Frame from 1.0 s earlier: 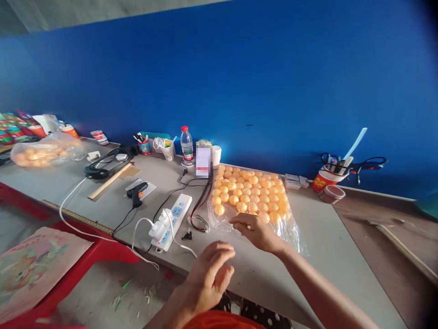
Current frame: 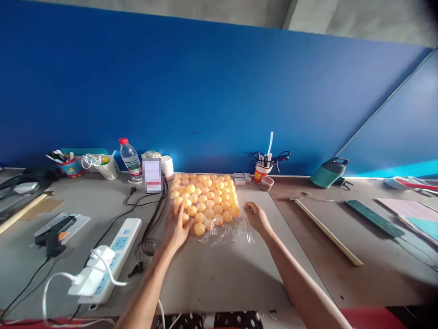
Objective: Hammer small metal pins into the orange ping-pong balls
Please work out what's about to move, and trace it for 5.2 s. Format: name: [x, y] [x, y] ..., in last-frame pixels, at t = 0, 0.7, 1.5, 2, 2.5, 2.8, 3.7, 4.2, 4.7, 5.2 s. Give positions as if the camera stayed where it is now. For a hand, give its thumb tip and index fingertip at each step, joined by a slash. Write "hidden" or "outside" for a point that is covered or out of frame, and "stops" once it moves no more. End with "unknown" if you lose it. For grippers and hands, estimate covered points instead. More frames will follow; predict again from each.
long wooden stick bundle with hammer-like metal head: [326, 231] [281, 233] [263, 230] stops
small box of metal pins: [240, 179] [240, 179] [240, 179] [240, 179] [240, 179] [240, 179] [240, 179] [240, 179] [222, 199] [207, 231]
left hand: [190, 217]/[182, 202] [190, 219]/[181, 205] [190, 220]/[182, 207] [190, 221]/[182, 208] [189, 221]/[182, 208] [184, 221]/[185, 208] [198, 228]/[201, 215] [208, 239]/[204, 231] [197, 231]/[200, 218] [193, 231]/[200, 222]
right hand: [245, 206]/[242, 205] [275, 225]/[273, 226] [261, 184]/[269, 179] [257, 185]/[263, 179] [252, 195]/[249, 191] [215, 268]/[204, 265] unknown

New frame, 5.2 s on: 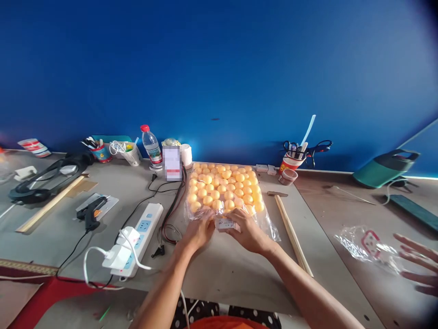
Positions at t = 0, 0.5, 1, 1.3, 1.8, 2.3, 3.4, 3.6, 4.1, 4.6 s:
small box of metal pins: [225, 223] [226, 219] [230, 218] [231, 218] [230, 217] [230, 221] [242, 232] [251, 234] [255, 232] [259, 210]
left hand: [211, 222]/[219, 213] [224, 228]/[224, 212] [221, 225]/[230, 217] [224, 226]/[233, 220] [225, 226]/[233, 219] [219, 223]/[226, 213] [223, 221]/[227, 214] [228, 222]/[231, 219] [231, 220]/[233, 219] [226, 222]/[230, 225]
right hand: [224, 230]/[221, 222] [231, 223]/[226, 214] [232, 223]/[230, 222] [234, 225]/[232, 221] [232, 220]/[233, 220] [237, 231]/[229, 216] [245, 226]/[243, 229] [251, 225]/[249, 229] [256, 226]/[250, 222] [260, 208]/[254, 204]

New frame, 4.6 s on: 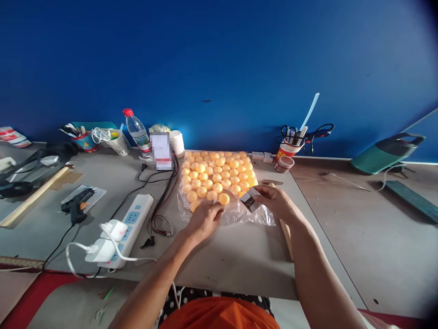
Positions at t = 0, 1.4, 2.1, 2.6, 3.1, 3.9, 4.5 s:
small box of metal pins: [251, 199] [250, 211] stops
right hand: [252, 197]/[247, 193] [219, 211]/[220, 213] [224, 211]/[219, 214] [221, 212]/[215, 212] [218, 213]/[215, 218] [222, 212]/[215, 209] [222, 213]/[214, 211]

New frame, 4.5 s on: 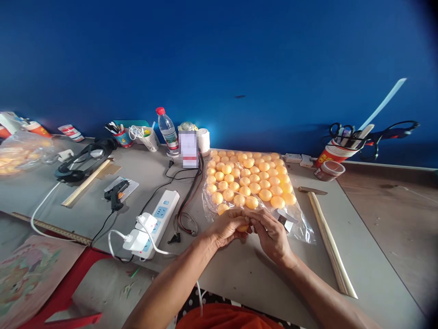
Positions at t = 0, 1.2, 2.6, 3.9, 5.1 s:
orange ping-pong ball: [242, 227] [242, 216] [246, 209] stops
left hand: [255, 221]/[249, 223] [249, 226]/[250, 213] [249, 215]/[250, 200] [250, 216]/[250, 200] [251, 219]/[251, 202]
right hand: [253, 219]/[244, 216] [257, 217]/[256, 220] [257, 212]/[257, 214] [254, 213]/[254, 216] [253, 213]/[257, 215]

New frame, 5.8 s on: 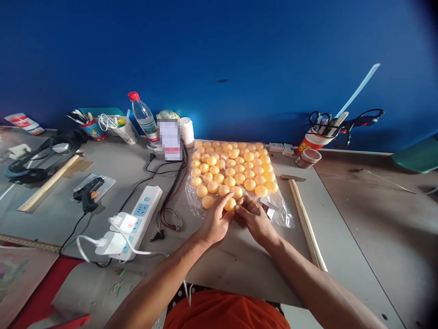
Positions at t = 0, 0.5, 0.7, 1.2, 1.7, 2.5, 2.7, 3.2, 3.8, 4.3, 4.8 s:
orange ping-pong ball: [230, 204] [229, 202] [227, 202] [224, 204] [223, 199] [220, 194] [217, 192] [217, 195] [220, 196] [225, 198] [223, 198]
left hand: [233, 211]/[235, 193] [236, 208]/[234, 191] [236, 206]/[232, 192] [233, 205]/[232, 200] [224, 193]/[228, 190] [220, 189]/[224, 190] [214, 188]/[221, 188] [210, 196]/[219, 186] [220, 196]/[224, 189] [231, 202]/[228, 190] [230, 201]/[226, 189]
right hand: [234, 207]/[240, 206] [236, 204]/[241, 207] [237, 202]/[239, 207] [235, 202]/[237, 211] [238, 202]/[236, 208] [236, 211]/[232, 199] [236, 211]/[233, 197] [223, 217]/[216, 212] [240, 202]/[236, 199] [237, 201]/[235, 206] [238, 200]/[236, 206]

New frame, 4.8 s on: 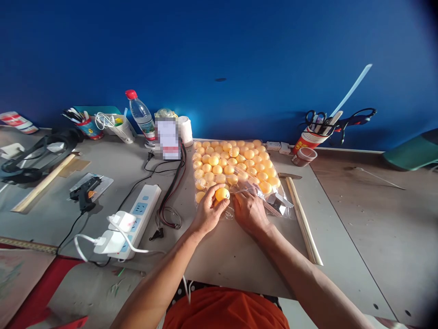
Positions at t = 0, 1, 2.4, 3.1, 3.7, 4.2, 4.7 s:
right hand: [236, 198]/[234, 204] [240, 190]/[236, 194] [238, 190]/[236, 191] [241, 207]/[241, 211] [238, 199]/[240, 203] [234, 200]/[235, 202] [233, 201]/[235, 203]

